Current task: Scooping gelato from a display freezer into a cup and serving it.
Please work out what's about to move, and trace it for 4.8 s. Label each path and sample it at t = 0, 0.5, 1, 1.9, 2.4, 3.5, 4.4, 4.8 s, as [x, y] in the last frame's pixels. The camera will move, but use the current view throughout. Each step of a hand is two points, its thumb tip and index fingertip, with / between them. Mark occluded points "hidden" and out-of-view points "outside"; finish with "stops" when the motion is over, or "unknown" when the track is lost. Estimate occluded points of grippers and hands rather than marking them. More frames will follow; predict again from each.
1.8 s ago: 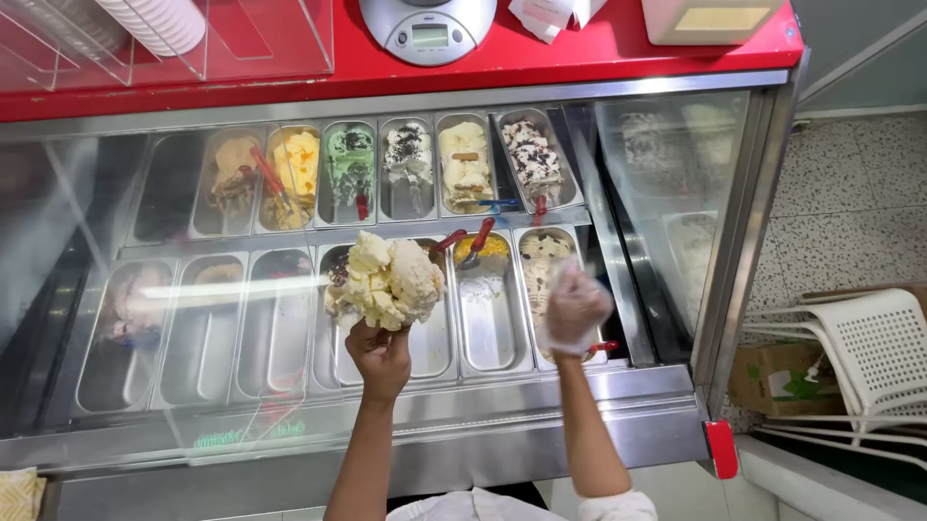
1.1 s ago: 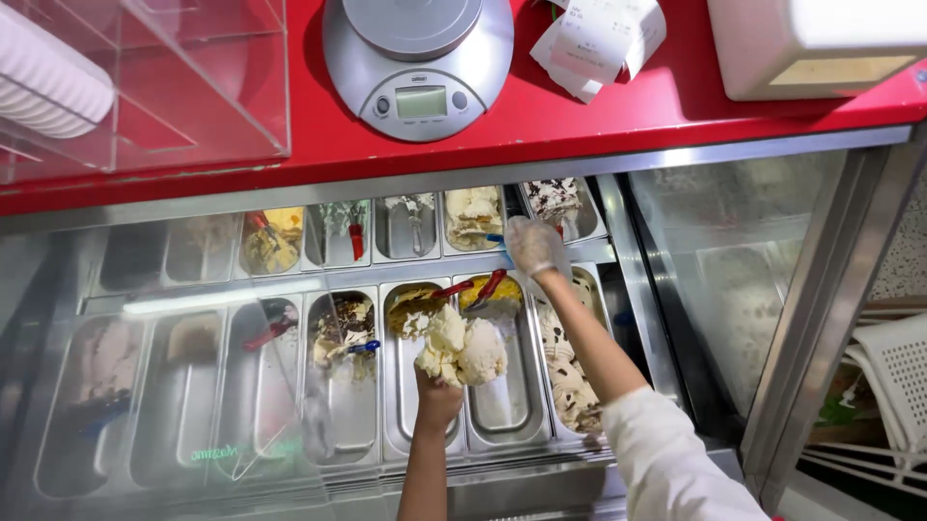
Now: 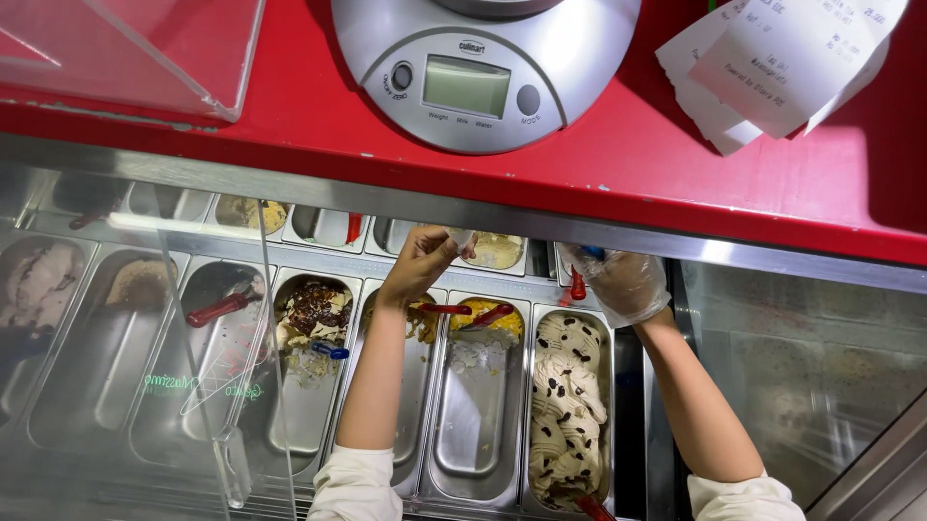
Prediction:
cone of pale yellow gelato: [458, 239] [456, 238] [455, 241] [442, 236] [442, 231] [443, 230] [443, 312] [412, 316]
blue-handled gelato spatula: [582, 249] [554, 248] [546, 256] [525, 264] [529, 283] [614, 315] [510, 256] [527, 270]
left hand: [452, 245]/[472, 243] [449, 245]/[463, 237] [449, 251]/[458, 236] [437, 246]/[439, 230] [432, 241]/[418, 218] [449, 241]/[460, 235] [431, 330]/[439, 294] [412, 353]/[419, 305]
right hand: [560, 243]/[569, 221] [550, 255]/[550, 234] [544, 263]/[552, 265] [519, 274]/[537, 288] [526, 306]/[537, 330] [636, 320]/[632, 374] [528, 267]/[534, 267] [544, 283]/[549, 275]

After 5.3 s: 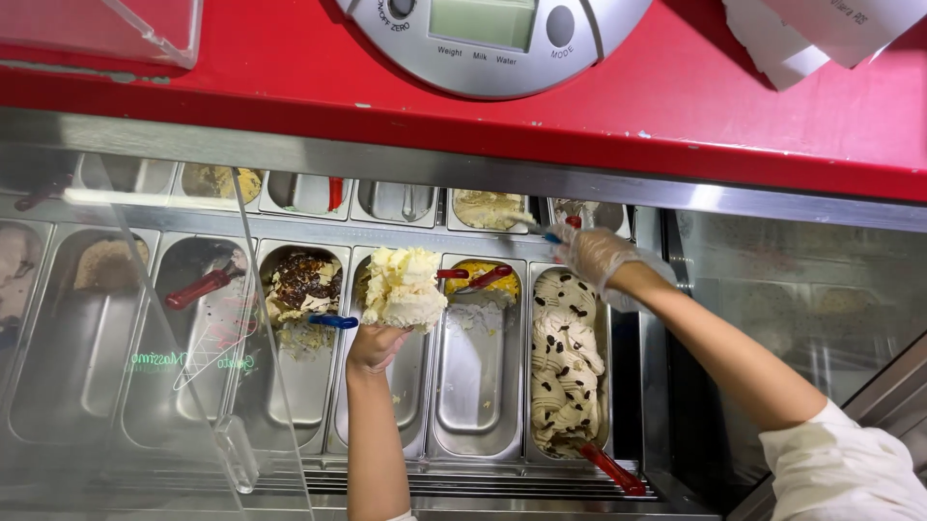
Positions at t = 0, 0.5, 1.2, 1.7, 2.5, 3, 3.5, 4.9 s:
cone of pale yellow gelato: [401, 289] [411, 276] [392, 237] [422, 208] [443, 215] [446, 213] [450, 229] [434, 227]
blue-handled gelato spatula: [539, 230] [539, 210] [560, 229] [521, 280] [503, 294] [514, 293] [511, 312] [554, 337]
left hand: [411, 323]/[409, 284] [417, 312]/[407, 267] [404, 269]/[411, 256] [434, 222]/[431, 205] [452, 241]/[438, 218] [456, 243]/[443, 223] [466, 267]/[460, 250] [434, 255]/[435, 242]
right hand: [560, 256]/[552, 237] [561, 228]/[559, 212] [576, 257]/[572, 224] [523, 337]/[539, 295] [503, 348]/[525, 320] [523, 356]/[532, 321] [524, 372]/[539, 341] [621, 369]/[569, 358]

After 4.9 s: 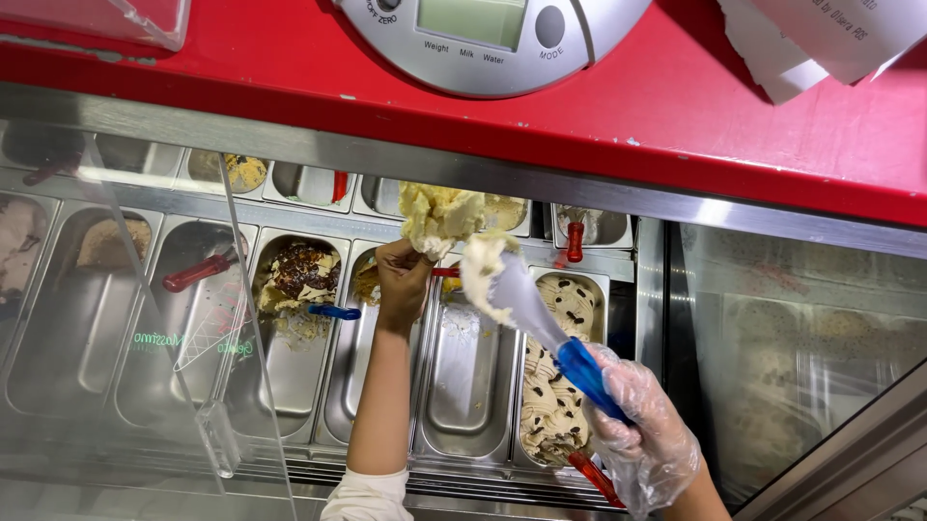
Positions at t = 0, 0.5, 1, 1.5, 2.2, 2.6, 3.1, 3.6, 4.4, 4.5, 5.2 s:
cone of pale yellow gelato: [439, 220] [402, 261] [457, 331] outside outside outside outside outside outside outside outside
blue-handled gelato spatula: [550, 336] [533, 219] [420, 290] stops
left hand: [437, 248]/[438, 235] [390, 295]/[398, 237] [432, 325]/[453, 303] [703, 519]/outside outside outside outside outside outside outside outside
right hand: [615, 372]/[565, 358] [561, 247]/[550, 231] [551, 263]/[626, 214] outside outside outside outside outside outside outside outside

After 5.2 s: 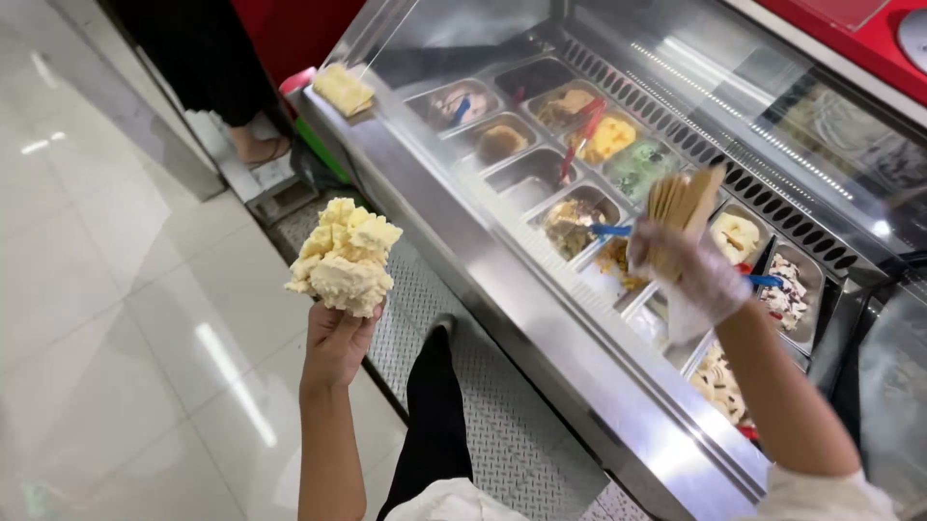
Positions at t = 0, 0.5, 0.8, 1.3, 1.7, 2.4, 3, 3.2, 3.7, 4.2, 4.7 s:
cone of pale yellow gelato: [345, 260] [414, 10] [432, 2] [441, 18] [473, 26] [478, 32] outside outside outside [705, 114] [872, 146]
bunch of wooden spoons: [678, 217] outside outside outside stops
single wooden spoon: hidden hidden hidden hidden hidden outside outside outside outside [855, 21] outside
left hand: [358, 309]/[365, 293] [413, 50]/[412, 16] [435, 24]/outside [441, 25]/[444, 10] [467, 46]/[471, 28] [467, 48]/[469, 34] outside outside [538, 16]/outside [655, 168]/[676, 155] [788, 227]/[795, 231]

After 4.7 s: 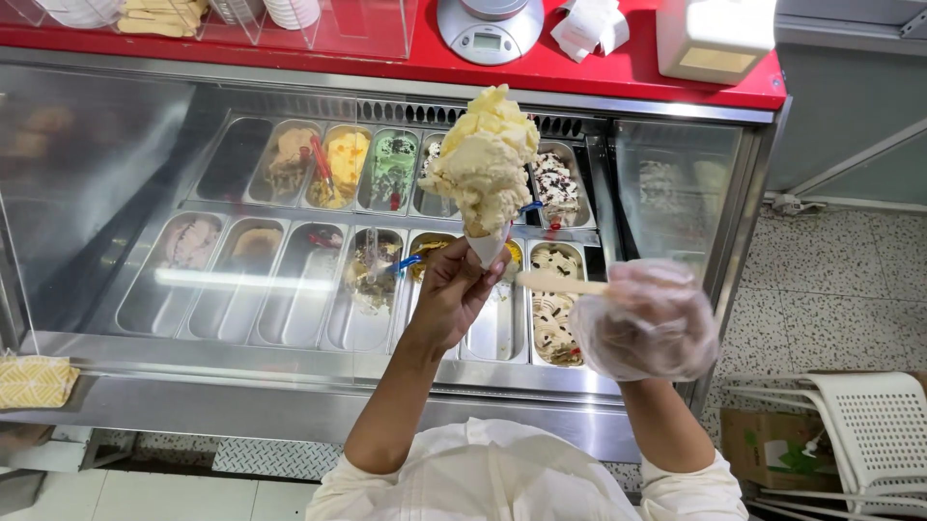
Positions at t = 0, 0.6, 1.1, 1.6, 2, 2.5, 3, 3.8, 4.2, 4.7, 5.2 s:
cone of pale yellow gelato: [484, 164] [496, 197] [488, 229] [486, 217] [513, 205] [536, 183] [520, 185] [536, 227] [551, 275] [557, 268] [549, 230]
single wooden spoon: [562, 285] [564, 257] [583, 259] [557, 238] [619, 223] [547, 252] [567, 232] [615, 260] [635, 188] [603, 212] [711, 244]
left hand: [481, 262]/[486, 264] [496, 265]/[498, 253] [483, 282]/[480, 237] [479, 278]/[481, 234] [490, 262]/[489, 244] [523, 250]/[531, 233] [511, 243]/[519, 234] [505, 262]/[515, 256] [509, 292]/[525, 283] [522, 296]/[534, 285] [533, 284]/[532, 254]
right hand: [592, 285]/[614, 269] [594, 253]/[608, 246] [603, 235]/[613, 230] [575, 238]/[563, 232] [652, 236]/[644, 225] [599, 297]/[593, 277] [605, 248]/[607, 237] [671, 250]/[673, 246] [700, 171]/[705, 185] [664, 211]/[660, 214] [822, 249]/[810, 219]

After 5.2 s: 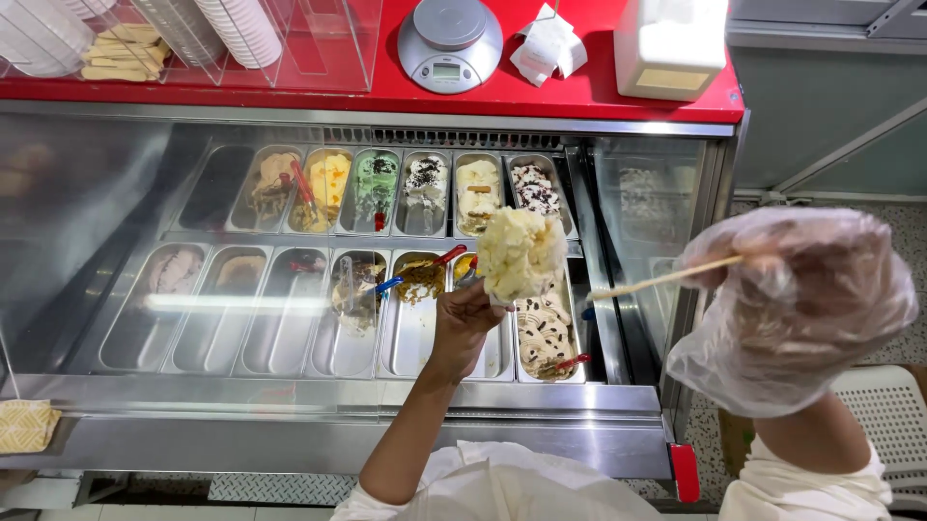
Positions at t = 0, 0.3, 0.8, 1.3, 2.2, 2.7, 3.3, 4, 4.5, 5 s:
cone of pale yellow gelato: [519, 256] [484, 238] [455, 295] [446, 265] [420, 219] [411, 234] [397, 230] [386, 250] [399, 263] [359, 177]
single wooden spoon: [662, 279] [594, 262] [528, 288] [507, 285] [456, 271] [456, 293] [431, 283] [422, 291] [420, 291] [259, 172]
left hand: [504, 311]/[503, 281] [485, 294]/[479, 264] [448, 315]/[446, 301] [439, 306]/[431, 282] [434, 284]/[407, 256] [427, 290]/[399, 265] [405, 284]/[384, 266] [396, 295]/[388, 282] [393, 291]/[385, 271] [375, 249]/[394, 241]
right hand: [767, 286]/[754, 256] [653, 263]/[663, 249] [588, 274]/[579, 284] [569, 288]/[533, 276] [466, 298]/[474, 288] [462, 340]/[467, 318] [476, 297]/[468, 290] [472, 304]/[463, 296] [455, 302]/[461, 289] [479, 312]/[487, 267]

